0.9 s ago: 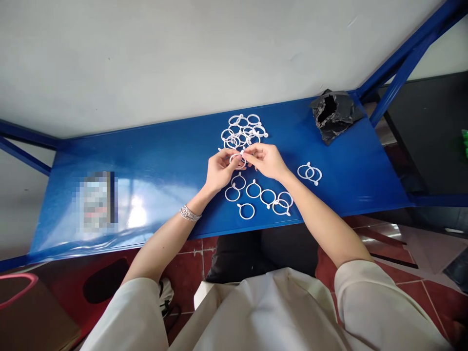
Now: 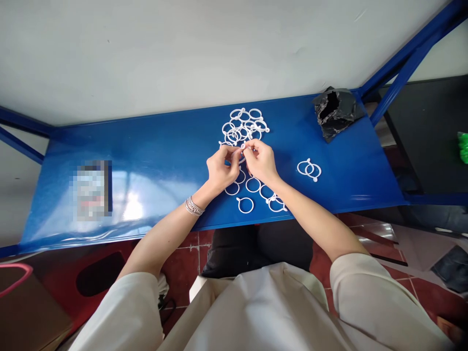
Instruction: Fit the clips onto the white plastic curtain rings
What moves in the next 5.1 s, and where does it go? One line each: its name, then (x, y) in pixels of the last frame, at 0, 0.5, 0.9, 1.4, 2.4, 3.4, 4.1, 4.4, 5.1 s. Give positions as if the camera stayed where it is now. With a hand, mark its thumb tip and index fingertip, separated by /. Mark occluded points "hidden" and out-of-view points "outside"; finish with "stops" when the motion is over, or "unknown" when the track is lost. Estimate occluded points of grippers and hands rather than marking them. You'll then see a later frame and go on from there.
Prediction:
white plastic curtain ring: (240, 156) (242, 153) (243, 152) (246, 145) (244, 147) (246, 158) (247, 158) (247, 158) (254, 140)
left hand: (240, 149)/(240, 152) (242, 152)/(238, 152) (238, 147)/(236, 148) (239, 149)/(238, 149) (228, 139)/(228, 146) (241, 155)/(241, 151) (241, 155)/(239, 156) (242, 156)/(240, 157) (243, 173)/(245, 164)
right hand: (241, 147)/(241, 151) (240, 143)/(237, 142) (238, 147)/(241, 150) (241, 141)/(242, 145) (243, 137)/(251, 142) (242, 151)/(241, 154) (239, 148)/(240, 152) (239, 149)/(240, 153) (248, 144)/(250, 123)

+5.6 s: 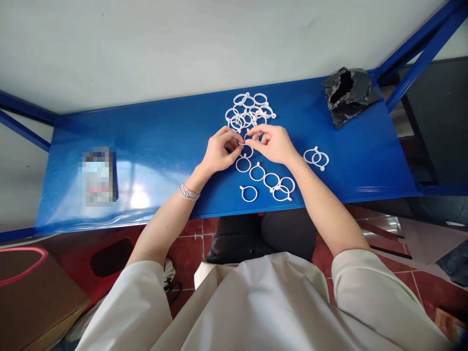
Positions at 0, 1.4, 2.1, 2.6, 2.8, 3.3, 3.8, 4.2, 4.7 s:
white plastic curtain ring: (246, 150) (248, 140) (249, 141) (249, 146) (249, 147) (248, 150) (251, 138) (260, 134) (262, 134)
left hand: (241, 146)/(243, 144) (240, 133)/(231, 149) (243, 136)/(238, 152) (246, 142)/(240, 156) (246, 146)/(242, 156) (245, 154)/(242, 160) (246, 144)/(249, 143) (243, 160)/(246, 156) (240, 153)/(244, 148)
right hand: (243, 140)/(248, 138) (246, 116)/(252, 144) (241, 132)/(256, 149) (240, 141)/(250, 154) (241, 145)/(249, 156) (240, 155)/(244, 163) (248, 127)/(249, 143) (249, 126)/(249, 129) (245, 132)/(249, 134)

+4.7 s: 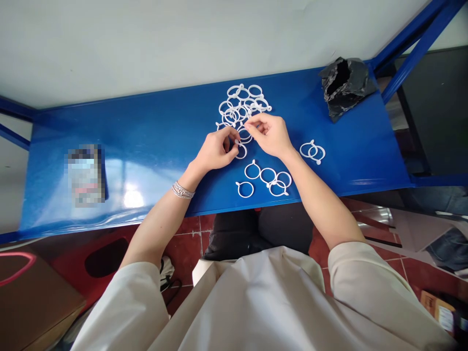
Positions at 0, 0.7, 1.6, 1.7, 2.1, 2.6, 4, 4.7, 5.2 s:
white plastic curtain ring: (240, 151) (242, 149) (242, 146) (242, 143) (248, 140) (245, 136) (251, 140) (251, 142) (250, 144)
left hand: (235, 149)/(239, 143) (241, 147)/(241, 136) (243, 141)/(242, 135) (240, 136)/(241, 130) (240, 135)/(239, 127) (240, 138)/(235, 127) (246, 140)/(244, 138) (247, 142)/(245, 142) (246, 141)/(243, 144)
right hand: (240, 126)/(244, 128) (239, 145)/(245, 147) (239, 136)/(245, 142) (238, 133)/(245, 139) (238, 123)/(247, 132) (236, 123)/(242, 135) (233, 147)/(244, 142) (241, 145)/(252, 146) (245, 148)/(247, 148)

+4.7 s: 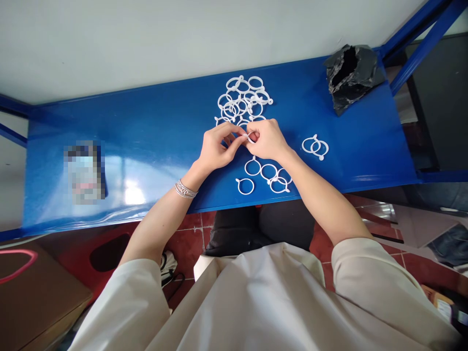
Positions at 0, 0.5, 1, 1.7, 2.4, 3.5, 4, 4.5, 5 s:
white plastic curtain ring: (252, 137) (250, 139) (251, 136) (258, 123) stops
white plastic curtain ring: (253, 167) (253, 167) (253, 167) (248, 163) (244, 154) (241, 151) stops
left hand: (247, 137)/(245, 137) (246, 136)/(243, 139) (247, 138)/(242, 137) (249, 156)/(254, 154) (245, 149)/(253, 147) (242, 148)/(250, 144) stops
right hand: (241, 141)/(253, 141) (245, 143)/(247, 144) (239, 140)/(245, 140) (236, 119)/(252, 125) stops

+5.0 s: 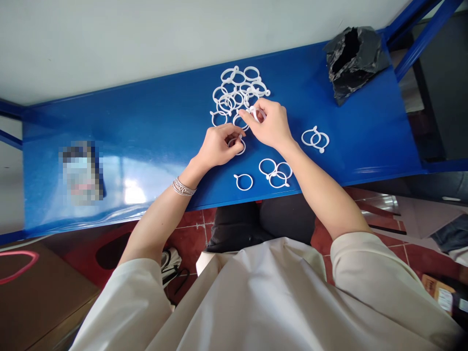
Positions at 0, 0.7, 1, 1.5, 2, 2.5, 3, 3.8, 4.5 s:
white plastic curtain ring: (238, 146) (241, 145) (241, 144) (241, 144) (238, 138) (235, 133) (239, 135) (238, 133) (233, 130)
left hand: (236, 142)/(244, 139) (243, 140)/(249, 138) (244, 139)/(249, 137) (243, 137)/(246, 141) (238, 130)/(245, 123) (237, 126)/(242, 121) (239, 128)/(244, 119) (233, 123)/(236, 112) (232, 124)/(234, 120)
right hand: (232, 110)/(252, 119) (235, 110)/(253, 119) (235, 111)/(251, 119) (230, 119)/(240, 107) (233, 117)/(242, 122) (232, 124)/(237, 129) (234, 121)/(236, 129) (228, 117)/(236, 124) (229, 119)/(234, 121)

